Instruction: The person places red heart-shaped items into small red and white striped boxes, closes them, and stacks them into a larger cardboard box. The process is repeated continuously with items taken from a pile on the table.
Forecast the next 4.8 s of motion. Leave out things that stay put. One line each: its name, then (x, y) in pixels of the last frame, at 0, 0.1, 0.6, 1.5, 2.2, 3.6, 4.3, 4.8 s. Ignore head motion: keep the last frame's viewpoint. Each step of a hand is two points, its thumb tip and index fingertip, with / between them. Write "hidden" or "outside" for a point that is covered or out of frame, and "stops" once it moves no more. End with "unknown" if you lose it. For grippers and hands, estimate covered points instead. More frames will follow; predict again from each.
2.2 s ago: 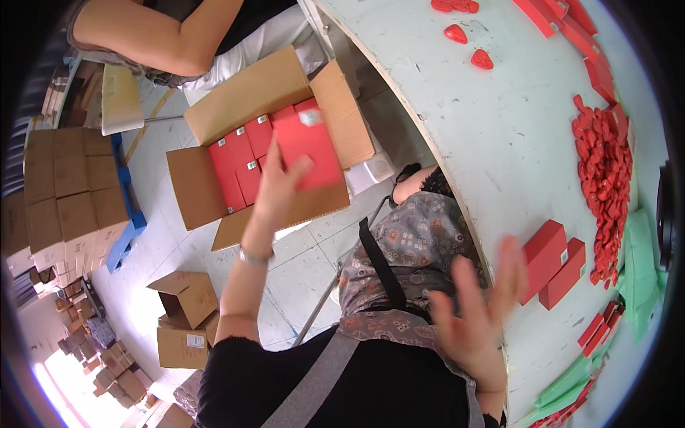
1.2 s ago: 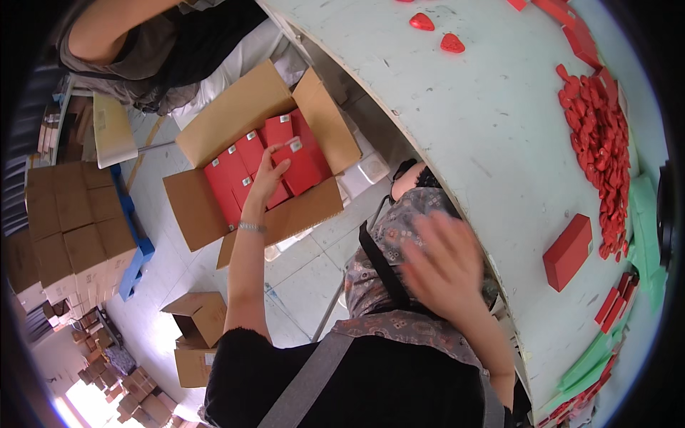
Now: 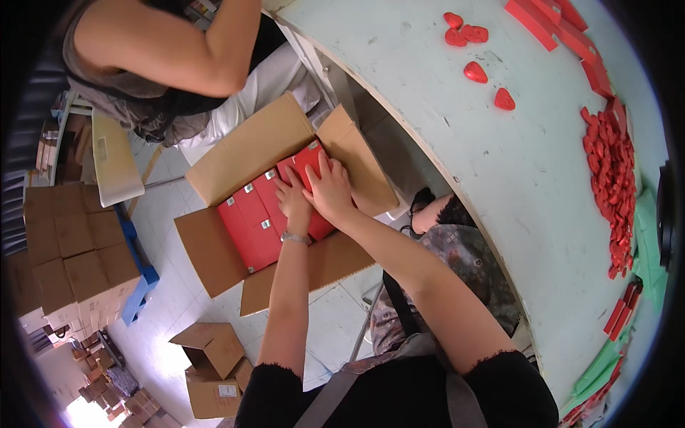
red gift box with striped lid: (318, 223) (318, 223) (310, 212) (313, 227) stops
red gift box with striped lid: hidden hidden hidden hidden hidden (619, 314) (313, 212) (325, 199)
left hand: (308, 188)/(286, 168) (309, 191)/(289, 171) (326, 210)/(297, 203) (319, 214)/(292, 190) (332, 209)/(302, 186) (310, 180)/(282, 168) (307, 210)/(305, 203) (325, 203)/(315, 213)
right hand: (303, 188)/(307, 162) (308, 187)/(308, 162) (312, 193)/(322, 171) (313, 188)/(312, 165) (309, 177)/(300, 156) (610, 319)/(620, 326) (531, 320)/(537, 294) (554, 304)/(552, 290)

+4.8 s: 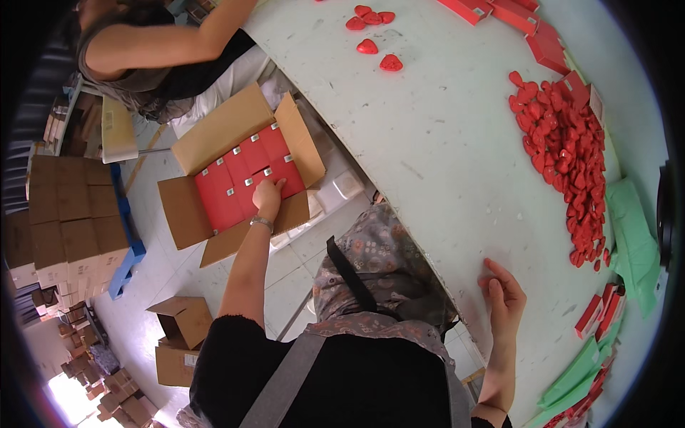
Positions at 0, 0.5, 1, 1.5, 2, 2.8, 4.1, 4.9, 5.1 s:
red gift box with striped lid: (284, 177) (282, 174) (283, 177) (282, 180) (284, 176) (286, 177) (515, 310) (444, 196) (441, 177)
red gift box with striped lid: hidden hidden hidden hidden hidden hidden (596, 304) (551, 300) (555, 306)
red gift box with striped lid: hidden hidden hidden hidden hidden hidden (586, 289) (536, 286) (544, 297)
red gift box with striped lid: hidden hidden hidden hidden hidden hidden (611, 303) (584, 282) (582, 292)
left hand: (283, 179)/(275, 189) (288, 167)/(273, 155) (277, 159)/(271, 159) (277, 161)/(268, 154) (287, 158)/(265, 150) (300, 164)/(273, 156) (514, 296)/(519, 268) (455, 167)/(438, 133) (443, 156)/(436, 105)
right hand: (492, 281)/(490, 264) (494, 275)/(490, 266) (497, 274)/(492, 268) (503, 274)/(497, 267) (502, 273)/(497, 265) (498, 279)/(494, 271) (627, 297)/(626, 304) (570, 290)/(594, 285) (534, 305)/(563, 298)

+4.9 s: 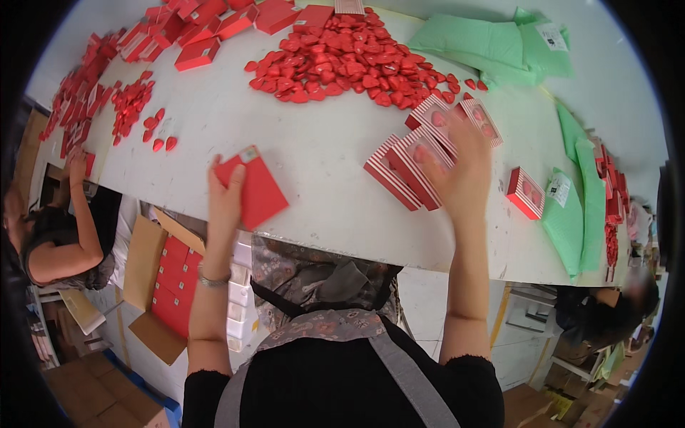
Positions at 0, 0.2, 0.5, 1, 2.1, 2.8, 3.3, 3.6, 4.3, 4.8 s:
red gift box with striped lid: (252, 187) (235, 179) (222, 181) (222, 181) (222, 181) (147, 233) (151, 314) (159, 315) stops
red gift box with striped lid: (420, 167) (418, 166) (321, 192) (265, 164) (265, 164) (173, 215) (153, 298) (164, 300) (161, 293) (161, 293)
red gift box with striped lid: (390, 172) (395, 172) (395, 172) (347, 174) (302, 172) (226, 196) (159, 280) (173, 284) (165, 277) (165, 277)
red gift box with striped lid: (433, 122) (443, 129) (443, 129) (443, 129) (443, 129) (258, 184) (160, 261) (174, 267) (168, 261) (168, 261)
red gift box with striped lid: hidden hidden (433, 158) (433, 158) (409, 155) (294, 160) (163, 239) (176, 248) (171, 245) (171, 245)
left hand: (241, 164)/(227, 154) (234, 165)/(203, 143) (330, 221)/(303, 163) (336, 226)/(317, 157) (394, 220)/(400, 166) (166, 226)/(150, 218) (160, 311)/(151, 313) (191, 311)/(163, 308) (188, 290)/(166, 282) (154, 284)/(134, 275)
right hand: (429, 142)/(450, 112) (413, 187)/(423, 153) (344, 194)/(350, 169) (365, 179)/(357, 179) (437, 172)/(439, 153) (305, 186)/(320, 133) (175, 257)/(162, 229) (207, 264)/(186, 243) (189, 262)/(177, 238) (255, 293)/(242, 276)

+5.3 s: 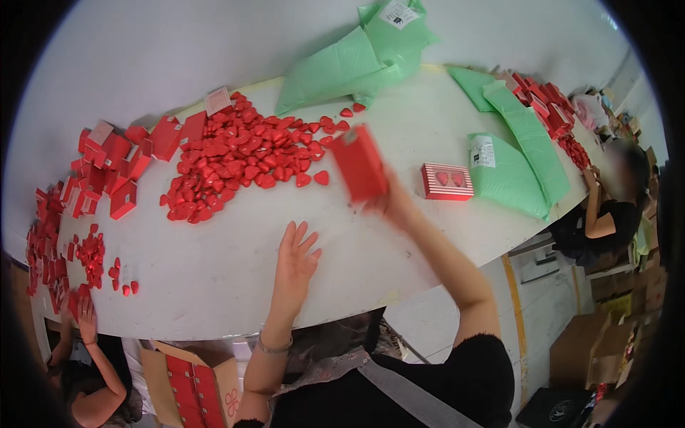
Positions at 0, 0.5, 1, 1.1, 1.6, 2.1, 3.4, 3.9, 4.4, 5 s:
red gift box with striped lid: (359, 163) (290, 266) (241, 298) (228, 333) (219, 426) outside stops
red gift box with striped lid: (447, 182) (391, 204) (293, 252) (258, 293) (198, 385) (221, 413) (214, 418) stops
left hand: (313, 254)/(303, 227) (293, 259)/(260, 239) (259, 303)/(216, 281) (232, 329)/(204, 308) (217, 426)/(215, 423) (230, 419)/(217, 423) (217, 416)/(211, 420) (225, 398)/(213, 394) outside (220, 373)/(204, 377)
right hand: (366, 188)/(372, 173) (400, 230)/(400, 180) (293, 278)/(287, 228) (249, 294)/(247, 264) (189, 382)/(193, 381) (237, 412)/(228, 404) (265, 366)/(262, 367) (267, 367)/(266, 367) (265, 354)/(262, 356) (307, 288)/(290, 279)

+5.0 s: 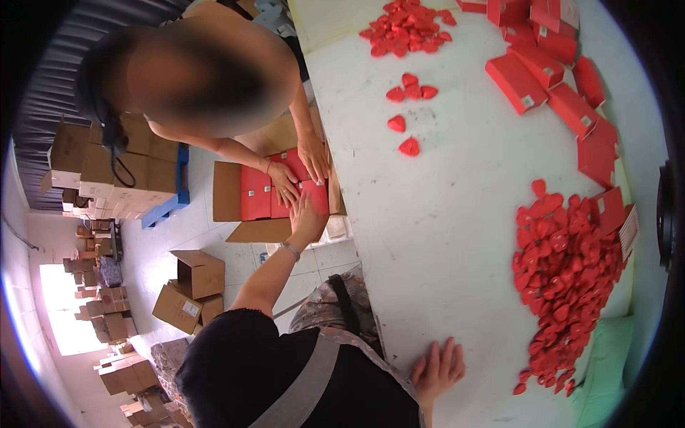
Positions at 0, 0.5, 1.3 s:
left hand: (320, 212)/(309, 192) (274, 288)/(265, 269) (231, 191)/(232, 195)
right hand: (429, 361)/(439, 346) (428, 352)/(438, 335) (375, 169)/(393, 178)

